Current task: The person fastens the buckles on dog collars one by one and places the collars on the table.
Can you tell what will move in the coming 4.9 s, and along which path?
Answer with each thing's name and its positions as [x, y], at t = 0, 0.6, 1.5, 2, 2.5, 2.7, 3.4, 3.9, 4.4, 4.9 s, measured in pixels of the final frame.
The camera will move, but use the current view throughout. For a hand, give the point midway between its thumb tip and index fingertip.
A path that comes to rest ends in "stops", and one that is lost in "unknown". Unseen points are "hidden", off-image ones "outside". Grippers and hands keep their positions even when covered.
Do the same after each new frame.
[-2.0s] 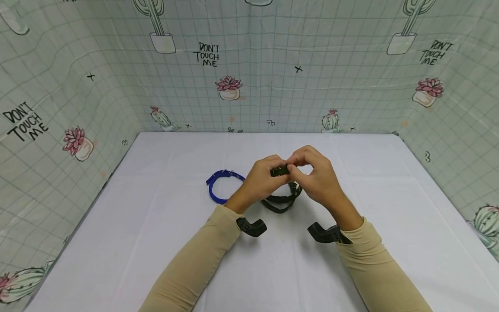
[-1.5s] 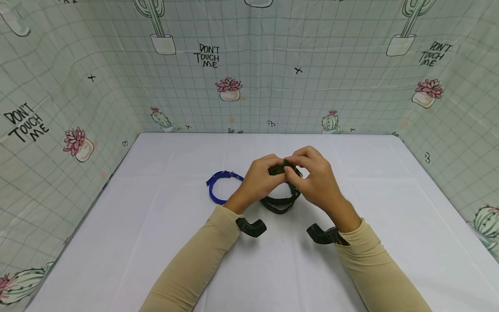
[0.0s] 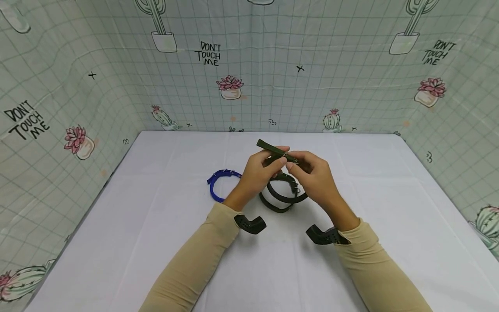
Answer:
dark green dog collar: [287, 179] [287, 179] [290, 179] [294, 179] [299, 182] [298, 183] [298, 180] [297, 178] stops
left hand: [288, 154] [284, 150] [281, 147] [284, 153] [285, 156] [287, 160] [289, 160] stops

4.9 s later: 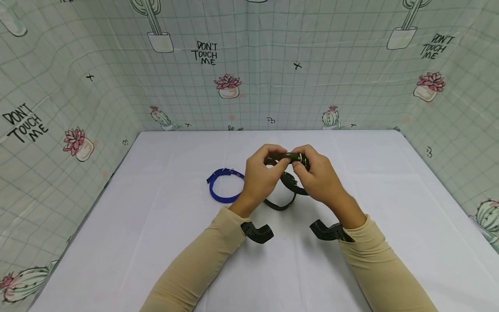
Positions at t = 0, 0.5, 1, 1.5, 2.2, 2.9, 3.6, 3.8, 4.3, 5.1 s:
dark green dog collar: [298, 173] [299, 171] [293, 177] [285, 176] [286, 180] stops

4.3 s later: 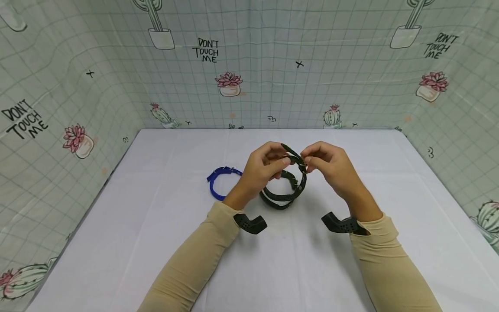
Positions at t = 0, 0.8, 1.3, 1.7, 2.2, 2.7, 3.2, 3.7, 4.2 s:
dark green dog collar: [284, 178] [287, 179] [285, 182] [285, 183] [285, 182] [284, 180] [283, 177] [298, 180] [308, 177]
left hand: [290, 156] [293, 160] [294, 158] [292, 161] [296, 162] [294, 159] [284, 153] [288, 163] [293, 169]
right hand: [305, 157] [301, 157] [307, 160] [309, 164] [305, 164] [297, 160] [292, 158] [303, 159] [317, 158]

